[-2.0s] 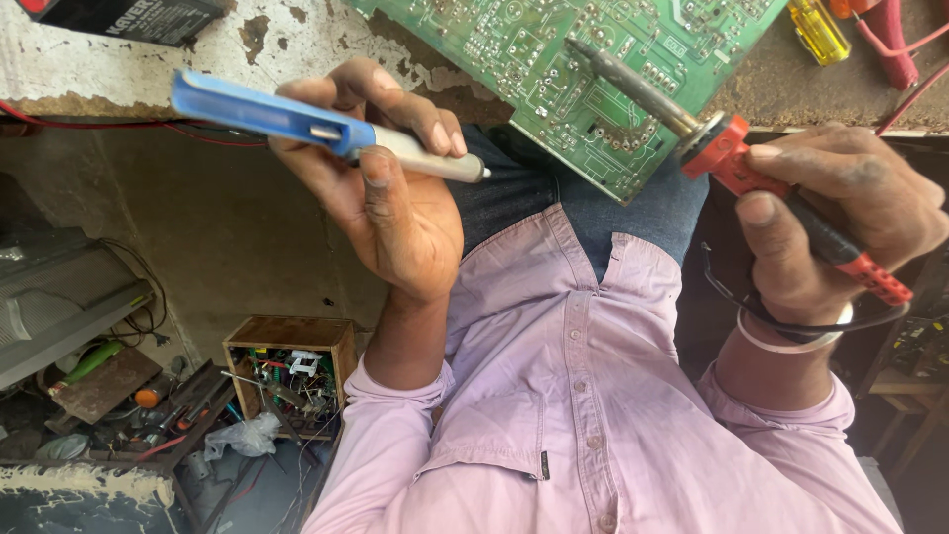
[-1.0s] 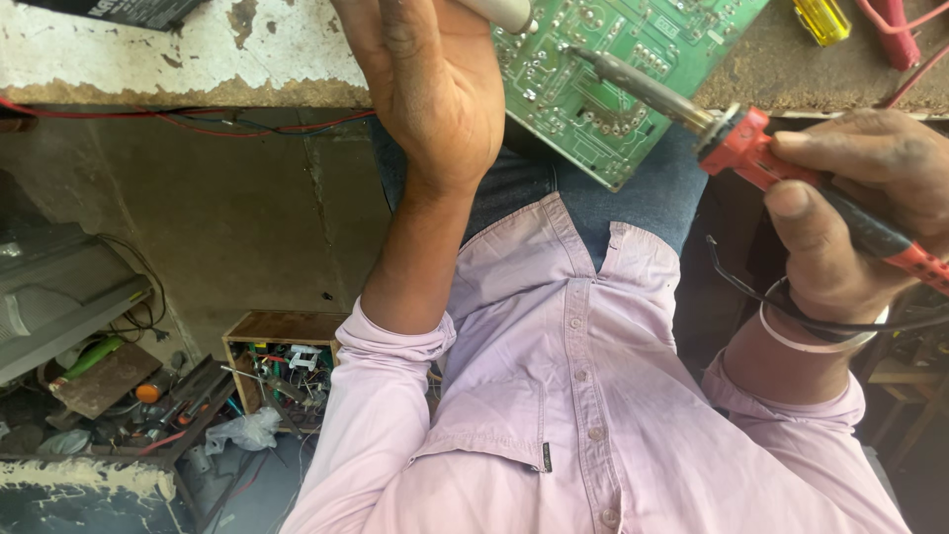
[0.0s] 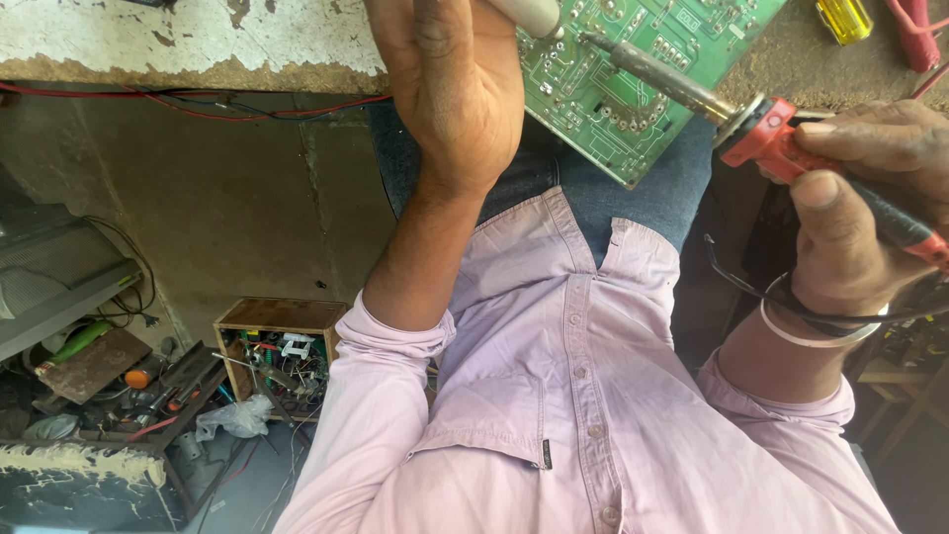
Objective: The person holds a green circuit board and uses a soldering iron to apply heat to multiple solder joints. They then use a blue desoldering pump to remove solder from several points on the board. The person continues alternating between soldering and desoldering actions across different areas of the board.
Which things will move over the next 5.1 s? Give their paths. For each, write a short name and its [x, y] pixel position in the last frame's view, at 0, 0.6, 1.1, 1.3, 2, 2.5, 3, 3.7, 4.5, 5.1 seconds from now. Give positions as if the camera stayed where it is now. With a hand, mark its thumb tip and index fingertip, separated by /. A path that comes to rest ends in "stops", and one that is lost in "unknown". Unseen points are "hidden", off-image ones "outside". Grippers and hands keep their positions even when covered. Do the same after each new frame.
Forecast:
blue and grey desoldering pump: [525, 10] [564, 6] outside [402, 59] outside outside outside outside [393, 83] [371, 17]
red and black soldering iron: [765, 136] [772, 137] [777, 142] [770, 142] [754, 142] [752, 139] [758, 140] [809, 132] [770, 139] [750, 127]
left hand: outside outside [262, 66]/[470, 49] [201, 150]/[453, 77] outside/[439, 20] outside outside outside [272, 158]/[444, 120] [300, 40]/[399, 10]
right hand: [810, 174]/[822, 143] [815, 174]/[823, 144] [829, 187]/[828, 151] [820, 195]/[824, 155] [795, 188]/[807, 156] [791, 186]/[808, 150] [791, 188]/[803, 150] [871, 179]/[858, 145] [819, 185]/[819, 151] [811, 172]/[814, 133]

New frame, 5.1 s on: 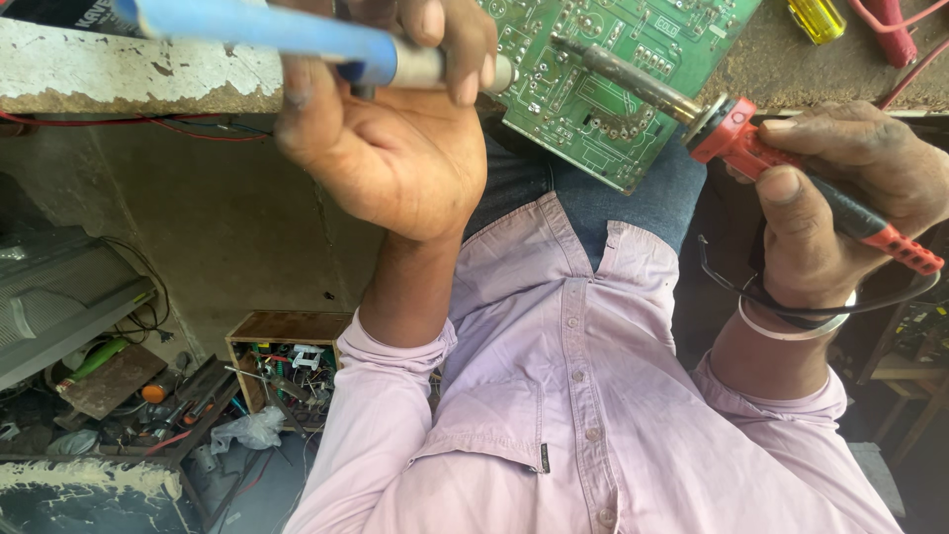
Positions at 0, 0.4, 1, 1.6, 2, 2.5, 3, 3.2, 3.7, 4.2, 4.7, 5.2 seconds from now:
blue and grey desoldering pump: [350, 47] [354, 22] [438, 5] [477, 11] [355, 80] [334, 81] [356, 23] [436, 8] [472, 9] [363, 14] [347, 124] [340, 100]
red and black soldering iron: [728, 132] [731, 127] [730, 137] [741, 131] [768, 130] [733, 134] [737, 130] [735, 130] [732, 132] [792, 123] [758, 123] [743, 122]
left hand: [284, 72]/[376, 40] [329, 61]/outside [400, 20]/outside [426, 13]/outside [218, 193]/[411, 100] [326, 91]/[386, 79] [338, 69]/[388, 9] [388, 25]/outside [416, 19]/outside [333, 80]/[378, 27] [214, 232]/[399, 146] [297, 130]/[364, 58]
right hand: [787, 175]/[792, 135] [774, 176]/[782, 136] [764, 182]/[781, 143] [789, 176]/[794, 141] [819, 172]/[819, 142] [779, 181]/[784, 140] [781, 168]/[790, 134] [791, 177]/[792, 132] [777, 173]/[786, 133] [857, 167]/[839, 136] [814, 165]/[814, 135] [778, 169]/[797, 130]

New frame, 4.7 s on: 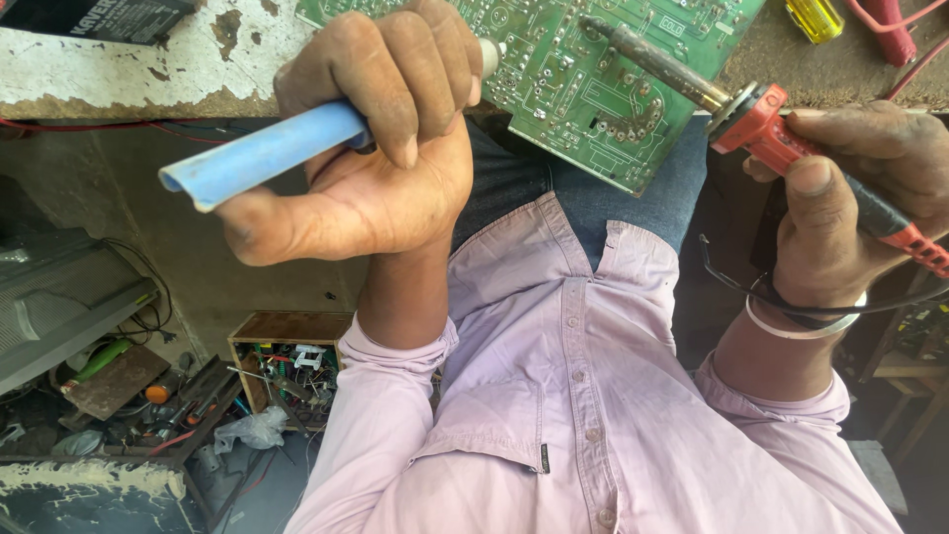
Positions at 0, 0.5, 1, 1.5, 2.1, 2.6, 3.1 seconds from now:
blue and grey desoldering pump: [338, 125] [330, 100] [465, 13] [485, 8] [424, 1] [344, 107] [347, 90]
red and black soldering iron: [753, 122] [738, 120] [736, 122] [737, 123] [789, 126] [769, 123] [751, 121]
left hand: [206, 233]/[392, 146] [288, 130]/[355, 59] [407, 10]/outside [423, 11]/outside [458, 15]/outside [204, 223]/[400, 125] [314, 88]/[374, 64]
right hand: [808, 163]/[809, 133] [773, 167]/[792, 128] [773, 180]/[799, 137] [775, 180]/[795, 136] [848, 182]/[838, 141] [821, 176]/[826, 138] [791, 165]/[808, 129]

